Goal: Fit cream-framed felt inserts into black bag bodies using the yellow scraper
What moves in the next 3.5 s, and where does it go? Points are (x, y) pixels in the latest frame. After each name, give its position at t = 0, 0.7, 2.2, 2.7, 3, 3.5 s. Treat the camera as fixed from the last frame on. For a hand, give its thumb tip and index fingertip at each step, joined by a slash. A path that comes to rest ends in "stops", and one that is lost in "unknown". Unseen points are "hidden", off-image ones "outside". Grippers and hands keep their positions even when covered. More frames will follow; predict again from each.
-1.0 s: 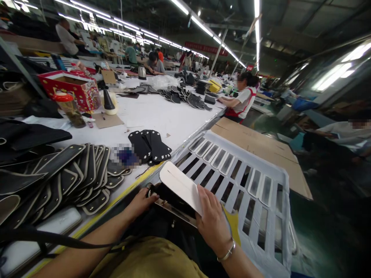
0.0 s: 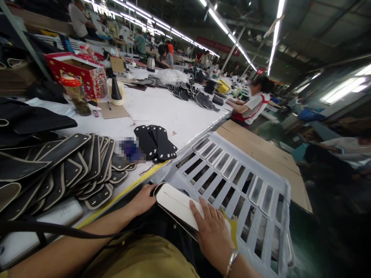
black felt insert with cream base: (180, 206) (178, 211) (178, 207) (184, 206) (187, 210) (191, 212)
black bag body with cream rim: (171, 229) (169, 231) (169, 224) (184, 231) (186, 234) (189, 236)
left hand: (159, 197)/(162, 187) (163, 199)/(166, 188) (156, 195)/(165, 179) (174, 222)/(181, 208) (169, 218)/(179, 214) (175, 220)/(183, 213)
right hand: (204, 227)/(193, 203) (197, 240)/(188, 208) (196, 228)/(187, 206) (192, 227)/(184, 203) (199, 232)/(195, 198) (215, 229)/(213, 214)

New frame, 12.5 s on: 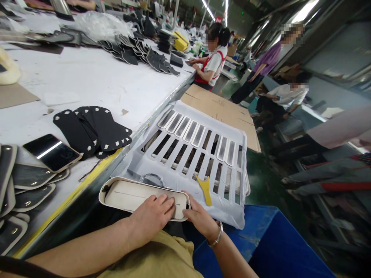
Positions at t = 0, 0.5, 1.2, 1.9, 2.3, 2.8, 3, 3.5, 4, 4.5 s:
black felt insert with cream base: (142, 198) (145, 197) (154, 200) stops
black bag body with cream rim: (172, 229) (163, 228) (144, 218) (146, 219) (146, 218) (146, 219) (147, 220) stops
left hand: (168, 216)/(175, 209) (168, 217)/(173, 208) (110, 182)/(108, 193) (115, 192)/(112, 197) (111, 185)/(104, 197) (112, 185)/(106, 197) (113, 184)/(108, 199) (110, 192)/(102, 201) (110, 188)/(104, 200) (112, 184)/(109, 197)
right hand: (185, 211)/(179, 192) (178, 203)/(176, 195) (179, 202)/(177, 195) stops

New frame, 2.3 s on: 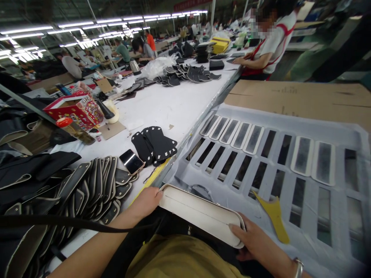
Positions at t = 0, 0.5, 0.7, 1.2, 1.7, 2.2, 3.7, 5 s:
black felt insert with cream base: (200, 214) (200, 215) (200, 215) (201, 215) (201, 214) (200, 215) (199, 215) (189, 210)
black bag body with cream rim: (191, 232) (191, 233) (191, 234) (192, 236) (192, 236) (190, 236) (186, 232) (171, 226)
left hand: (162, 191)/(157, 201) (162, 191)/(158, 201) (163, 191)/(160, 203) (161, 197)/(156, 204) (161, 193)/(157, 204) (162, 190)/(160, 202) (166, 194)/(160, 192) (217, 243)/(223, 235)
right hand: (230, 224)/(227, 215) (231, 223)/(227, 215) (231, 224)/(227, 216) (230, 222)/(226, 215) (229, 224)/(226, 216) (229, 223)/(226, 215) (228, 224)/(226, 215) (237, 236)/(239, 250)

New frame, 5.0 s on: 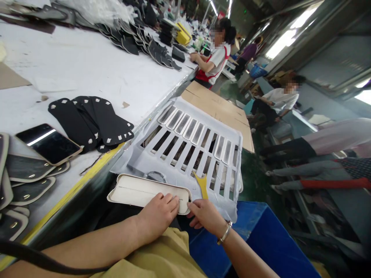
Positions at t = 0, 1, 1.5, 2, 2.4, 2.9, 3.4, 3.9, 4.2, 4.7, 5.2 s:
black felt insert with cream base: (148, 194) (147, 192) (147, 194) (146, 195) (147, 194) (147, 194) (146, 195) (159, 197) (154, 198) (152, 194) (161, 200)
black bag body with cream rim: (129, 214) (126, 211) (125, 212) (124, 212) (126, 211) (124, 211) (125, 209) (153, 218) (147, 221) (148, 215) (155, 222)
left hand: (174, 214)/(179, 206) (172, 211)/(176, 206) (172, 211)/(174, 208) (171, 211)/(173, 208) (173, 211)/(172, 209) (172, 209)/(177, 205) (172, 209)/(178, 203) (144, 188)/(148, 174) (115, 182)/(109, 184) (125, 179)/(115, 180) (162, 187)/(168, 179)

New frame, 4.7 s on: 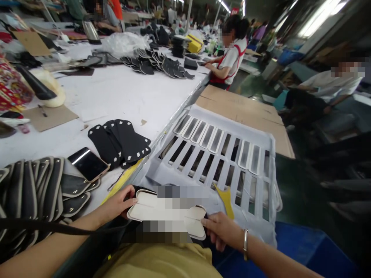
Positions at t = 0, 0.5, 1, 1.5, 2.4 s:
black felt insert with cream base: (166, 214) (175, 222) (175, 222) (175, 225) (159, 214)
black bag body with cream rim: (162, 237) (169, 246) (170, 245) stops
left hand: (141, 198)/(133, 198) (175, 208)/(181, 198) (188, 209)/(196, 212) (188, 211)/(196, 216) (187, 224)/(192, 219)
right hand: (199, 221)/(208, 234) (206, 214)/(206, 203) (205, 210)/(205, 215) (204, 215)/(205, 219) (201, 227)/(200, 226)

